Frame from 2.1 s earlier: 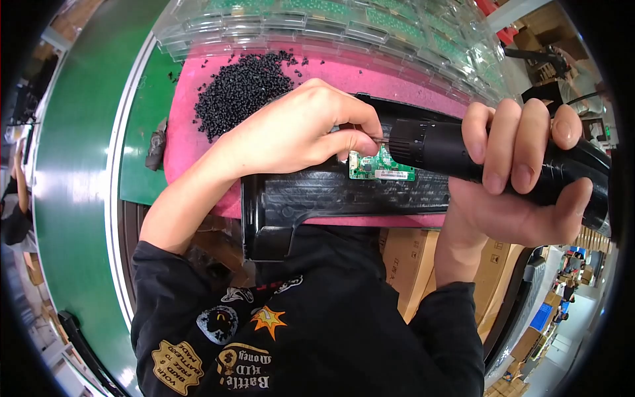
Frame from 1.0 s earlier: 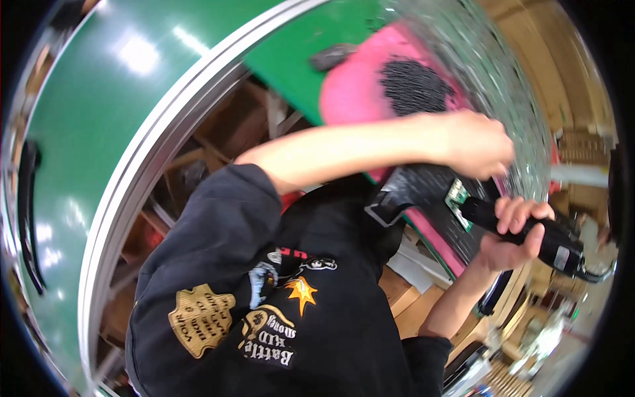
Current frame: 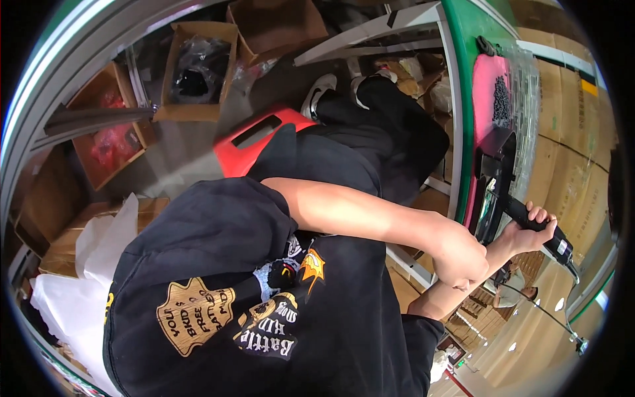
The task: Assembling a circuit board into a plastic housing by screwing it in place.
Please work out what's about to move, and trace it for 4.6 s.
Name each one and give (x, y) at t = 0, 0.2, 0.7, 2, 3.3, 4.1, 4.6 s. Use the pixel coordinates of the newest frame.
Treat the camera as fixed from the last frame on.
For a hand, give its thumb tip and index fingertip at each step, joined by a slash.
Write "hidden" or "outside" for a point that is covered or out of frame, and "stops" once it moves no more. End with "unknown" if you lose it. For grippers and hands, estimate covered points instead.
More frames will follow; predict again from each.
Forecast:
black electric screwdriver: (538, 228) (537, 222) (537, 219) (535, 220) (524, 253) (519, 260) (516, 262)
left hand: (459, 286)/(450, 274) (458, 287)/(449, 274) (459, 281)/(449, 269) (456, 283)/(453, 268) (498, 182)/(499, 176) (483, 183)/(492, 183) (484, 181)/(491, 181)
right hand: (554, 219)/(547, 216) (555, 218)/(547, 215) (557, 212)/(550, 209) (546, 213)/(543, 207) (549, 231)/(548, 228) (532, 250)/(531, 244) (530, 261)/(528, 248)

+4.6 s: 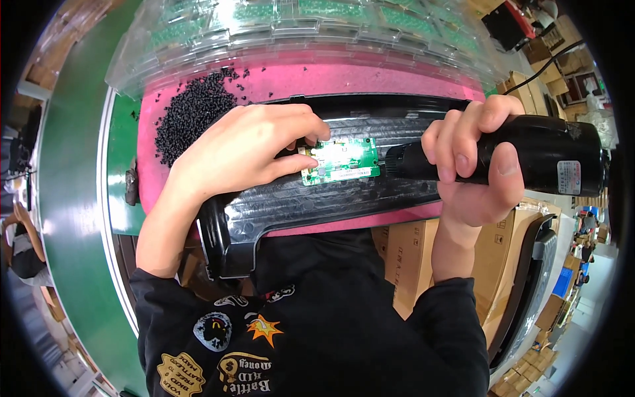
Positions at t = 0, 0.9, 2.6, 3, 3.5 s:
black electric screwdriver: (496, 156) (462, 107) (465, 96) stops
black plastic housing: (342, 171) (349, 182) (82, 193) hidden hidden
green circuit board: (340, 162) (340, 176) hidden hidden hidden
black plastic housing: (531, 288) (531, 288) (531, 288) (528, 281) (552, 304)
left hand: (308, 163)/(317, 135) (274, 134)/(271, 115) (53, 199)/(43, 192) (81, 158)/(77, 144) (187, 161)/(190, 145)
right hand: (509, 152)/(482, 111) (488, 62)/(468, 61) (516, 199)/(531, 195) (518, 301)/(546, 277) (556, 311)/(562, 312)

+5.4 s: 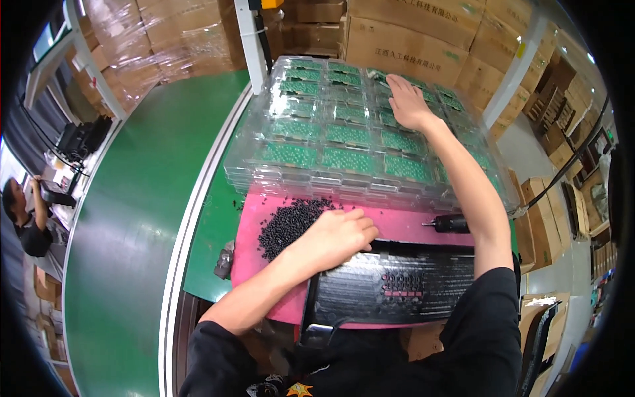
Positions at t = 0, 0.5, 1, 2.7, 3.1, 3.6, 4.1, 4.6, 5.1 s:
black electric screwdriver: (456, 224) (456, 224) (456, 224) (456, 224) (479, 212) (472, 232) (478, 288) (468, 287) (484, 276)
green circuit board: (382, 79) (394, 218) (419, 262) (401, 283) stops
left hand: (368, 248)/(365, 239) (376, 226)/(388, 196) (389, 277)/(407, 237) (328, 224)/(330, 211) (314, 222)/(322, 212) (379, 225)/(383, 216) (393, 260)/(390, 256) (391, 273)/(394, 260) (387, 259)/(385, 255)
right hand: (395, 101)/(390, 80) (430, 243)/(417, 211) (438, 280)/(451, 252) (503, 227)/(505, 213) (508, 190)/(525, 181) (512, 203)/(491, 190) (563, 280)/(534, 236) (554, 297)/(517, 234) (546, 277)/(504, 232)

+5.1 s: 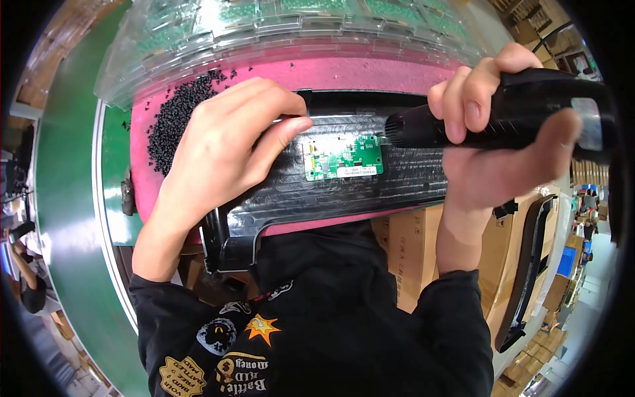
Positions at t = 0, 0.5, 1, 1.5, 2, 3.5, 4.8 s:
black electric screwdriver: (496, 117) (484, 99) (475, 86) (450, 141) (430, 89) (449, 120) (426, 144)
left hand: (298, 123)/(292, 117) (310, 166)/(304, 152) (303, 175)/(294, 163) (318, 160)/(315, 144) (296, 116)/(278, 122) (309, 148)/(309, 132) (296, 153)/(295, 140)
right hand: (591, 160)/(501, 50) (550, 91)/(467, 52) (496, 82)/(424, 54) (608, 215)/(554, 87) (549, 108)/(383, 37) (598, 175)/(488, 55) (401, 241)/(329, 95)

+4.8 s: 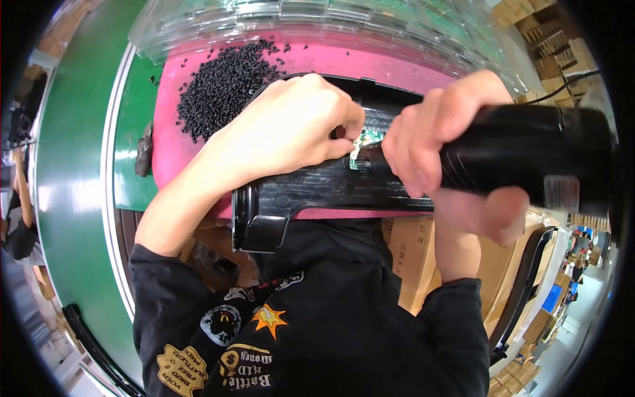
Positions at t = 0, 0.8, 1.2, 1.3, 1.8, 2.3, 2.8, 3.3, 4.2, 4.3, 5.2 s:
black electric screwdriver: (481, 159) (508, 211) (526, 155) (525, 160) (524, 158) (521, 136) (502, 82) (480, 101) stops
black plastic housing: (372, 159) (372, 159) (372, 159) (372, 159) (372, 159) (372, 159) (390, 155) (382, 37) (27, 203) stops
green circuit board: (372, 149) (372, 149) (372, 149) (372, 149) (372, 149) (372, 149) (371, 148) (219, 81) (35, 202) stops
black plastic housing: (523, 288) (523, 288) (523, 288) (523, 288) (523, 288) (523, 288) (523, 288) (523, 288) (570, 260) (573, 227) (393, 170)
left hand: (347, 140)/(347, 127) (374, 177)/(385, 152) (379, 354)/(392, 328) (399, 361)/(408, 330) (416, 345)/(410, 322) (404, 341)/(403, 318) (319, 94)/(334, 70) (90, 107)/(80, 90) (61, 200)/(54, 206) (69, 181)/(54, 174) (367, 110)/(357, 93)
right hand: (538, 224)/(437, 93) (581, 294)/(584, 182) (569, 181)/(531, 124) (572, 186)/(531, 125) (560, 202)/(514, 126) (549, 182)/(495, 108) (551, 104)/(541, 93) (554, 247)/(565, 244) (593, 255)/(590, 246) (587, 241)/(583, 232) (454, 73)/(453, 77)

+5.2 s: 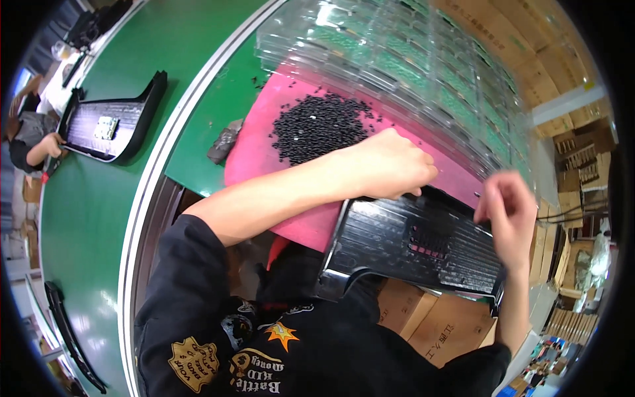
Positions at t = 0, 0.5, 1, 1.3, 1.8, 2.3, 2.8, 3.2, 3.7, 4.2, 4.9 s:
green circuit board: hidden hidden hidden (468, 19) (444, 199) (441, 210) (431, 227) (414, 233) (411, 233) (412, 232) (416, 233)
left hand: (416, 191)/(414, 175) (409, 174)/(407, 172) (410, 176)/(408, 175) (416, 173)/(408, 151) (423, 196)/(460, 164) (426, 223)/(451, 184) (414, 238)/(440, 197) (385, 238)/(416, 208) (380, 238)/(407, 207) (382, 241)/(410, 207) (346, 125)/(353, 115)
right hand: (488, 185)/(486, 188) (359, 8)/outside outside (490, 3)/outside (467, 190)/(458, 180) (461, 243)/(481, 217) (443, 263)/(466, 226) (435, 261)/(450, 230) (432, 260)/(447, 227) (435, 261)/(449, 226) (532, 217)/(536, 211)

